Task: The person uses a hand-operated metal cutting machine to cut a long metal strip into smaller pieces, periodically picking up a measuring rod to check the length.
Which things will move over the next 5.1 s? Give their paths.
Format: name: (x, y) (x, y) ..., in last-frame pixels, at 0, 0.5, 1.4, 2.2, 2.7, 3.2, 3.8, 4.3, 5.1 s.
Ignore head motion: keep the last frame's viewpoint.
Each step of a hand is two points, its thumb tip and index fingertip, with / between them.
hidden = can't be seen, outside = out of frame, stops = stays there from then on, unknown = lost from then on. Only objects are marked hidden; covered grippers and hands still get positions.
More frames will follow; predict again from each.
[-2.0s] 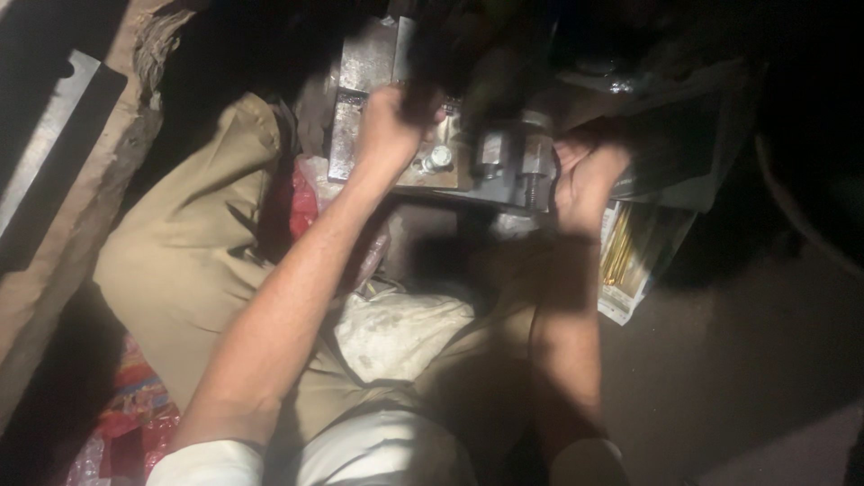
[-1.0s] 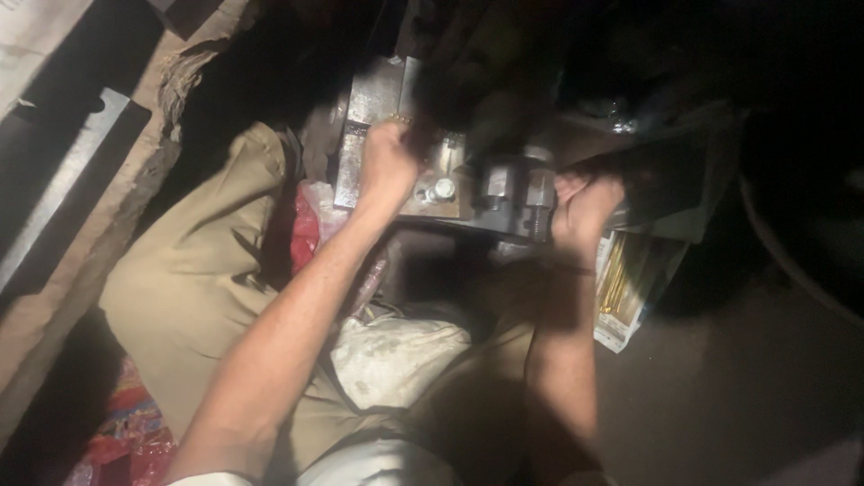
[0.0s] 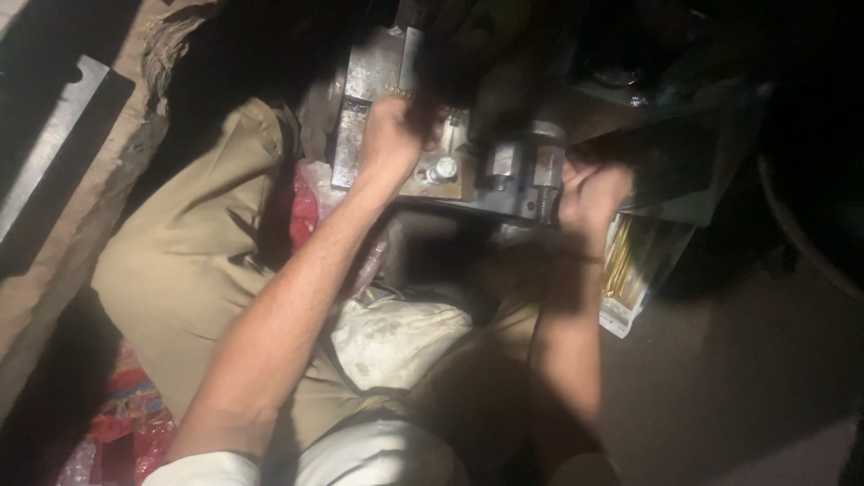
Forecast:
left hand: (434, 97)/(439, 130) (431, 96)/(440, 126) (437, 102)/(443, 125) (431, 95)/(437, 131) (441, 102)/(446, 111) (435, 93)/(441, 123) (428, 104)/(438, 117) (440, 98)/(443, 120) (431, 100)/(445, 107)
right hand: (613, 153)/(603, 138) (615, 154)/(599, 157) (606, 151)/(599, 154) (611, 151)/(603, 152) (610, 152)/(591, 140) (609, 158)/(601, 162) (607, 149)/(603, 157) (614, 143)/(595, 129) (611, 153)/(597, 141)

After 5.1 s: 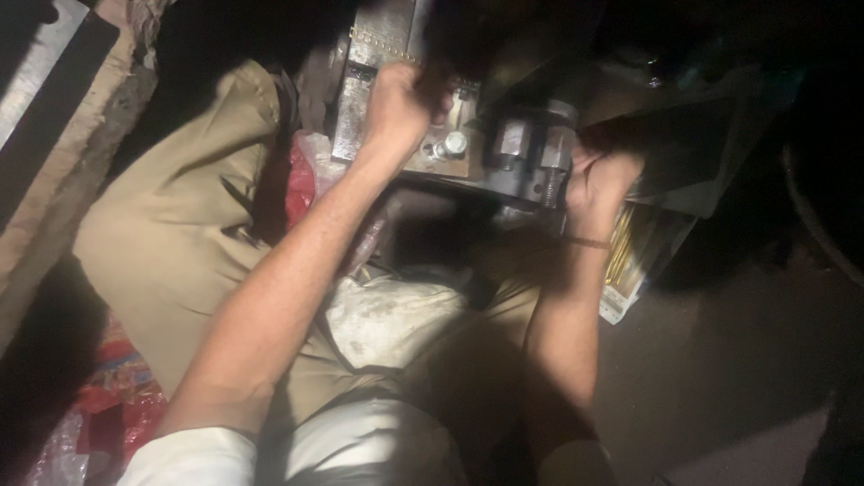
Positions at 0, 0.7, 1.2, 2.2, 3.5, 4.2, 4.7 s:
perforated brass strip: (397, 53) (392, 47) (389, 48) (384, 46) (380, 45) (371, 43) (356, 41)
right hand: (619, 143)/(606, 130) (605, 135)/(602, 142) (602, 133)/(596, 137) (599, 136)/(590, 141) (602, 137)/(598, 137) (594, 138)/(589, 134) (591, 139)/(583, 132)

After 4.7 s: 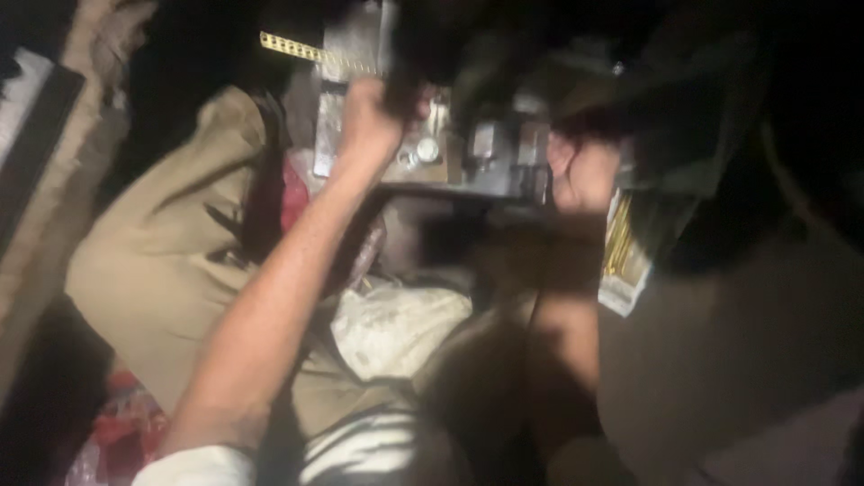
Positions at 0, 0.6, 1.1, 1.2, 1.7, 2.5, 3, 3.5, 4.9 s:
perforated brass strip: (340, 61) (347, 65) (342, 53) (340, 54) (337, 62) (332, 59) (330, 60) (323, 62) (318, 57)
left hand: (415, 75)/(429, 96) (424, 80)/(431, 111) (429, 82)/(437, 99) (427, 81)/(436, 98) (420, 79)/(428, 107) (429, 86)/(437, 101) (421, 75)/(431, 107) (419, 78)/(429, 110) (420, 76)/(429, 114)
right hand: (587, 134)/(578, 127) (584, 133)/(579, 140) (586, 133)/(556, 141) (579, 127)/(574, 134) (571, 135)/(568, 135) (564, 133)/(560, 140) (566, 136)/(574, 136) (561, 135)/(555, 142) (559, 138)/(558, 136)

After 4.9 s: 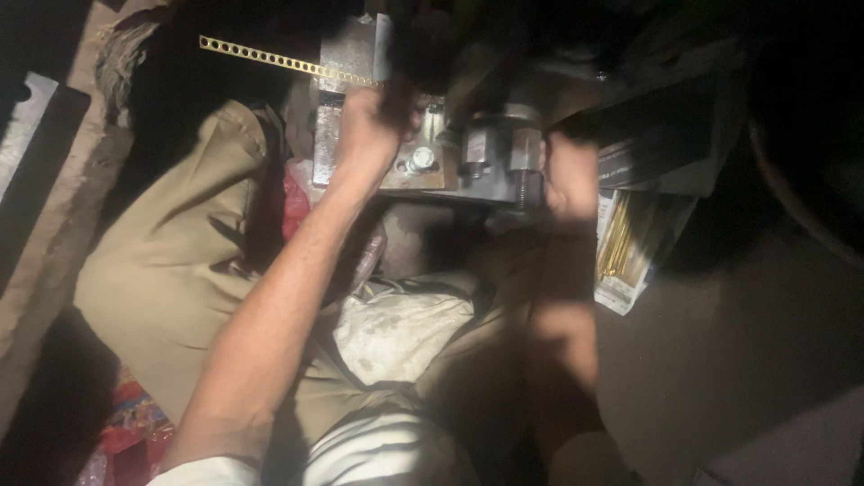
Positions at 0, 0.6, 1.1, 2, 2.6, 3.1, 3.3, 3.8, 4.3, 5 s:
perforated brass strip: (308, 68) (304, 65) (309, 63) (296, 62) (286, 60) (289, 58) (314, 63) (311, 61) (309, 59) (288, 45)
left hand: (407, 81)/(419, 118) (411, 82)/(416, 117) (424, 92)/(425, 113) (411, 88)/(423, 108) (425, 89)/(430, 101) (411, 88)/(422, 100) (392, 86)/(397, 92) (358, 71)/(364, 76) (340, 80)/(328, 68) (331, 68)/(317, 72)
right hand: (553, 135)/(552, 134) (550, 129)/(549, 134) (548, 139)/(544, 143) (542, 132)/(539, 132) (534, 134)/(530, 142) (531, 130)/(525, 144) (614, 188)/(605, 195) (602, 270)/(596, 276) (603, 262)/(597, 268) (621, 261)/(619, 258)

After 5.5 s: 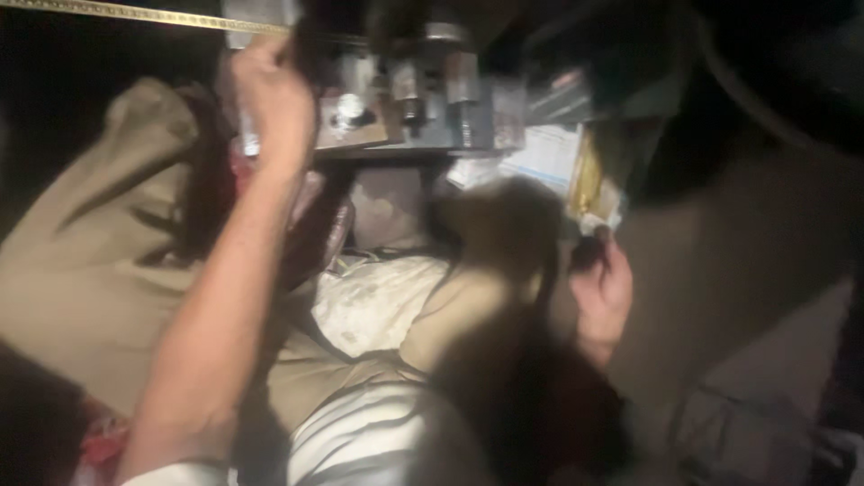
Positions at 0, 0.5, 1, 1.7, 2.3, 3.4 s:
plain brass strip: hidden (620, 76) (641, 103) (626, 96) (619, 96) (606, 107)
left hand: (279, 56)/(303, 38) (303, 31)/(316, 54) (294, 24)/(305, 63) (284, 25)/(303, 67) (278, 26)/(298, 53) (269, 21)/(281, 55)
right hand: (610, 243)/(601, 235) (582, 72)/(585, 61) (588, 80)/(584, 74) (579, 85)/(579, 75) (582, 82)/(578, 74) (578, 95)/(577, 88)

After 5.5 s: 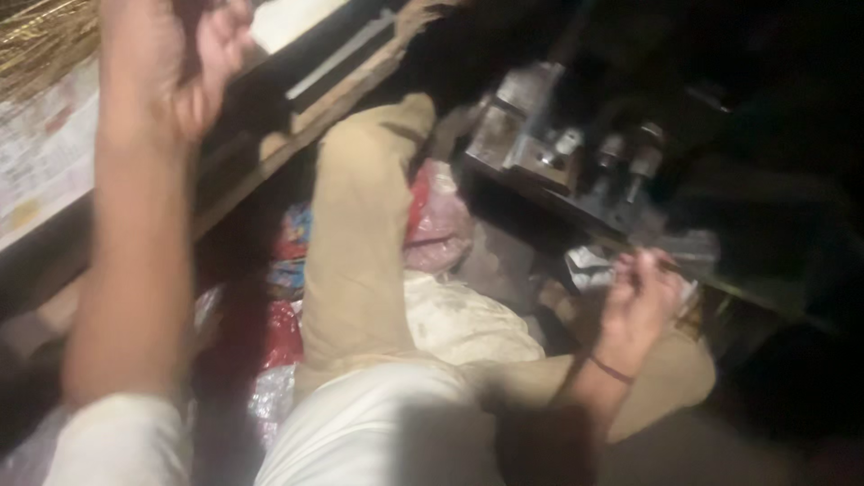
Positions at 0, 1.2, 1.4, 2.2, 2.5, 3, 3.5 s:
plain brass strip: (709, 281) (575, 119) (578, 130) (586, 133) hidden hidden hidden
left hand: outside (348, 230)/(348, 234) (349, 226)/(352, 230) (358, 229)/(356, 233) (365, 230)/(362, 236) (375, 240)/(369, 240) (376, 242)/(373, 236)
right hand: (645, 254)/(657, 252) (560, 99)/(552, 91) (556, 108)/(551, 99) (556, 107)/(547, 99) (544, 51)/(549, 35) (551, 33)/(541, 11) (566, 38)/(547, 26)

